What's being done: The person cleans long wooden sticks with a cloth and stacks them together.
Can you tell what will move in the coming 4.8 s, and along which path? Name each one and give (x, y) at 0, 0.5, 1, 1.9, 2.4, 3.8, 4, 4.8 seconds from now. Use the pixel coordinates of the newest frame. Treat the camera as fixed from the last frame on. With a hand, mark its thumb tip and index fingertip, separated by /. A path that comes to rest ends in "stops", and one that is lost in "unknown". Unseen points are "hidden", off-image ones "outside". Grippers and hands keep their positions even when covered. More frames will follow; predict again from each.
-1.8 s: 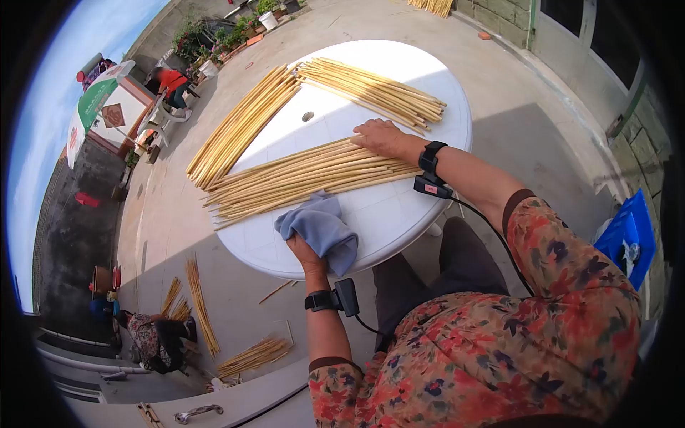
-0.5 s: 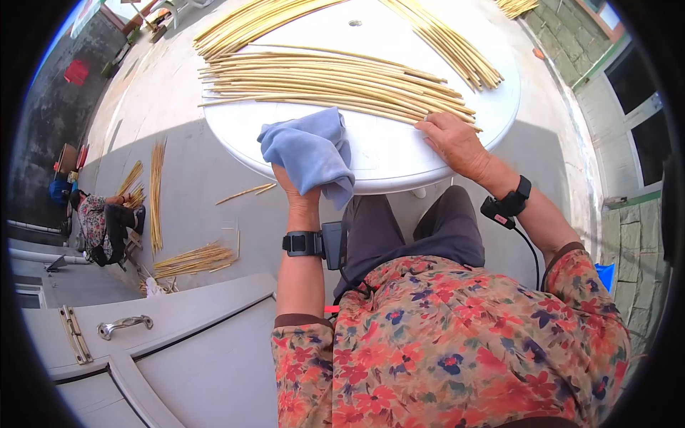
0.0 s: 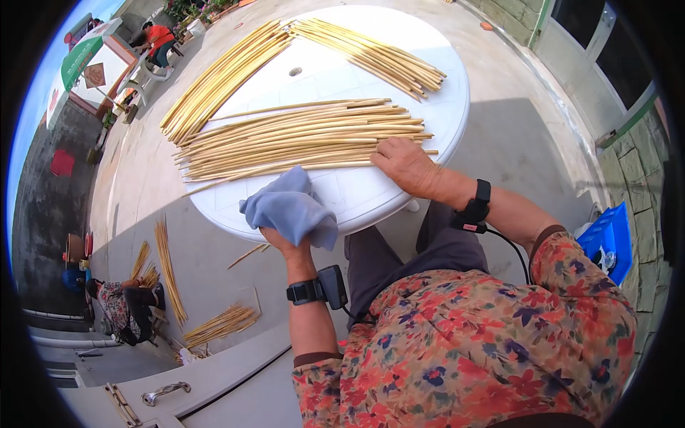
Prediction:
blue cloth: (291, 209) (295, 215) (308, 204) (264, 193) (290, 189) (367, 199) (324, 196) (348, 178)
single long wooden stick: hidden (305, 157) (312, 155) (353, 214) (388, 133) (434, 198) (448, 174) (322, 137)
left hand: (296, 195)/(277, 192) (285, 210)/(277, 205) (286, 195)/(291, 185) (242, 181)/(253, 173) (255, 181)/(266, 172) (382, 217)/(389, 204) (335, 208)/(342, 192) (334, 171)/(337, 162)
right hand: (387, 163)/(382, 157) (383, 160)/(380, 156) (381, 162)/(373, 160) (433, 237)/(424, 223) (473, 205)/(467, 192) (494, 186)/(488, 181) (527, 161)/(522, 158) (398, 185)/(388, 180)

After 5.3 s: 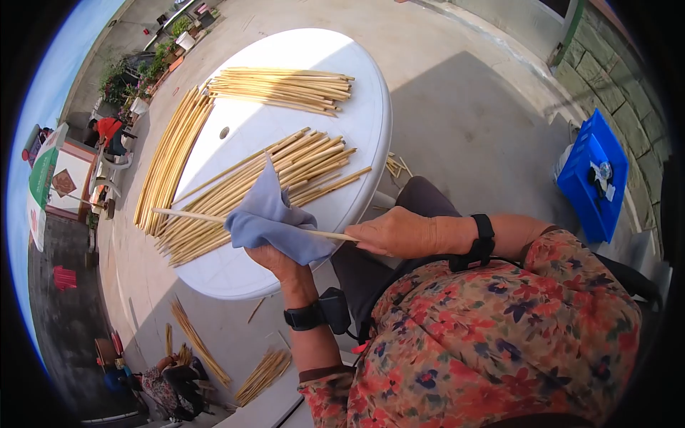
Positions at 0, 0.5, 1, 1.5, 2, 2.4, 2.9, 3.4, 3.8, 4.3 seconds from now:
blue cloth: (270, 219) (230, 268) (242, 261) (242, 263) (242, 262) (242, 261) (241, 261) (247, 261) (282, 226) (253, 243)
single long wooden stick: (262, 225) (350, 97) (270, 75) (261, 78) hidden hidden hidden hidden hidden hidden
pair of thin wooden sticks: hidden hidden hidden hidden hidden (258, 228) (249, 224) (233, 207) (222, 217) (257, 243)
left hand: (264, 209)/(262, 205) (211, 257)/(210, 251) (218, 264)/(223, 254) (216, 264)/(222, 253) (219, 265)/(223, 256) (216, 263)/(222, 255) (214, 263)/(220, 252) (226, 255)/(229, 245) (268, 218)/(271, 211) (228, 232)/(237, 223)
right hand: (363, 245)/(357, 233) (452, 146)/(447, 134) (334, 75)/(326, 69) (319, 76)/(312, 72) (305, 154)/(298, 149) (324, 196)/(321, 193) (315, 189)/(315, 187) (320, 201)/(323, 210) (284, 229)/(280, 227) (374, 237)/(374, 229)

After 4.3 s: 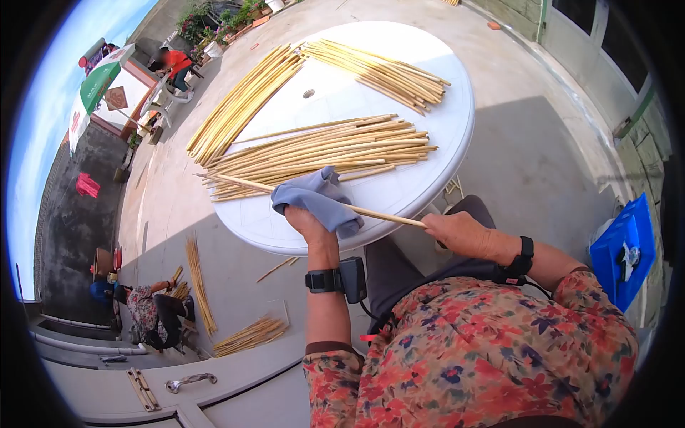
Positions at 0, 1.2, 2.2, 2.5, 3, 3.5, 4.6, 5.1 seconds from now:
blue cloth: (317, 200) (323, 207) (323, 200) (309, 208) (286, 216) (301, 217) (319, 205) (295, 196)
pair of thin wooden sticks: (321, 201) (312, 166) (323, 201) (389, 218) (425, 223) (405, 151) (358, 212) (443, 217)
left hand: (297, 181)/(308, 176) (308, 199)/(313, 184) (300, 184)/(313, 175) (281, 195)/(292, 185) (259, 211)/(270, 196) (273, 212)/(285, 198) (304, 187)/(312, 181) (272, 185)/(284, 170)
right hand: (430, 232)/(432, 226) (404, 199)/(393, 195) (413, 225)/(412, 220) (500, 236)/(500, 228) (543, 237)/(541, 232) (515, 210)/(509, 203) (478, 240)/(472, 233) (558, 241)/(558, 242)

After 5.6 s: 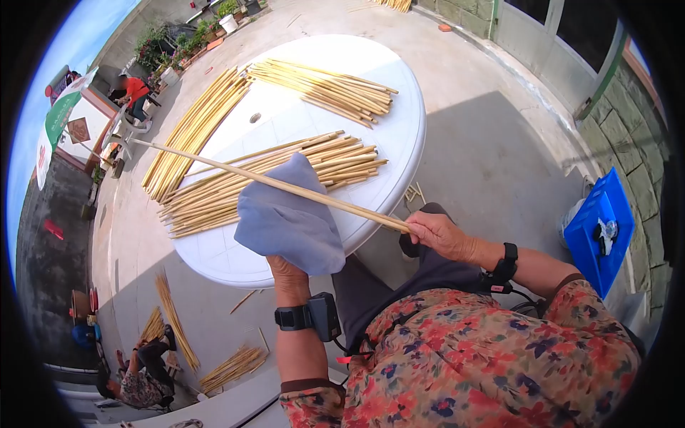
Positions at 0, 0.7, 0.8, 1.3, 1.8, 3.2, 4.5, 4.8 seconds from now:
blue cloth: (287, 217) (327, 207) (332, 213) (276, 236) (285, 209) (315, 204) (207, 236) (254, 239)
pair of thin wooden sticks: (278, 184) (398, 163) (402, 179) (426, 196) (325, 119) (379, 144) (420, 172) (411, 73)
left hand: (262, 224)/(277, 198) (351, 215)/(357, 200) (356, 224)/(363, 208) (291, 240)/(295, 232) (255, 214)/(270, 194) (291, 201)/(297, 183) (187, 219)/(197, 208) (242, 225)/(241, 217)
right hand: (413, 223)/(408, 230) (435, 150)/(419, 138) (441, 158)/(429, 150) (525, 167)/(525, 158) (423, 177)/(407, 179) (463, 212)/(452, 225) (514, 233)/(510, 223) (487, 134)/(481, 125)

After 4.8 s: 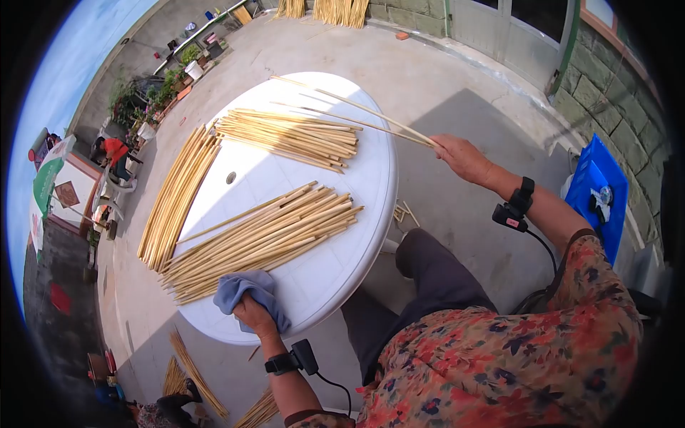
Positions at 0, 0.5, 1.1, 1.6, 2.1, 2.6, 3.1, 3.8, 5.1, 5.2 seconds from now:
blue cloth: (250, 296) (254, 296) (254, 296) (257, 296) (249, 293) (249, 295) (244, 298) (271, 288) (250, 299) (255, 300)
pair of thin wooden sticks: (359, 114) (279, 115) (287, 119) (280, 119) (280, 119) hidden hidden hidden hidden hidden
pair of long wooden sticks: hidden hidden hidden hidden hidden (264, 259) (258, 270) (222, 281) (345, 221) (313, 219)
left hand: (236, 287)/(235, 279) (245, 287)/(241, 281) (244, 289)/(241, 281) (246, 289)/(242, 281) (243, 286)/(241, 279) (233, 291)/(233, 283) (226, 299)/(230, 291) (246, 287)/(254, 272) (228, 302)/(238, 289) (238, 301)/(249, 289)
right hand: (449, 152)/(442, 144) (311, 118)/(306, 112) (316, 127)/(309, 119) (314, 106)/(318, 101) (317, 119)/(324, 120) (300, 247)/(294, 239) (301, 246)/(300, 242) (287, 283)/(294, 288) (489, 259)/(483, 259) (459, 260)/(451, 257)

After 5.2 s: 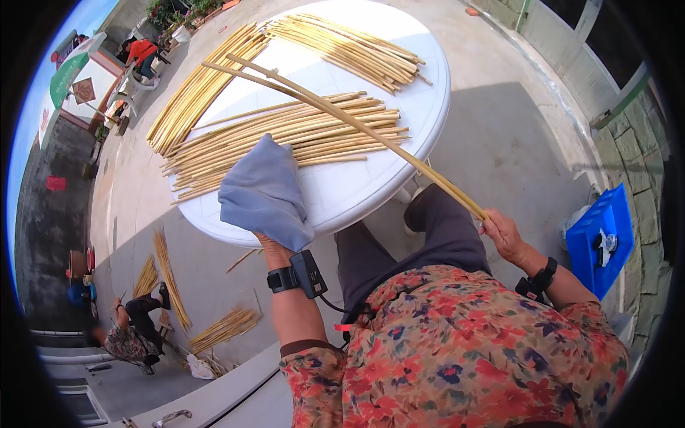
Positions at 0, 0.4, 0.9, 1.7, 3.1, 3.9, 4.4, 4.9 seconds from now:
blue cloth: (265, 195) (296, 189) (333, 183) (310, 172) (304, 176) (350, 160) (341, 199) (249, 197)
pair of long wooden sticks: (359, 125) (251, 165) (286, 146) (380, 75) (342, 114) (397, 129) (420, 191) (454, 96)
left hand: (248, 190)/(262, 181) (268, 186)/(278, 179) (314, 147)/(314, 138) (297, 162)/(298, 152) (280, 172)/(290, 153) (372, 166)/(377, 156) (366, 206)/(375, 194) (258, 188)/(257, 178)
right hand: (486, 219)/(478, 215) (338, 203)/(332, 199) (368, 206)/(372, 198) (474, 183)/(461, 198) (456, 178)/(449, 167) (459, 178)/(452, 164) (494, 179)/(487, 171) (567, 166)/(564, 157)

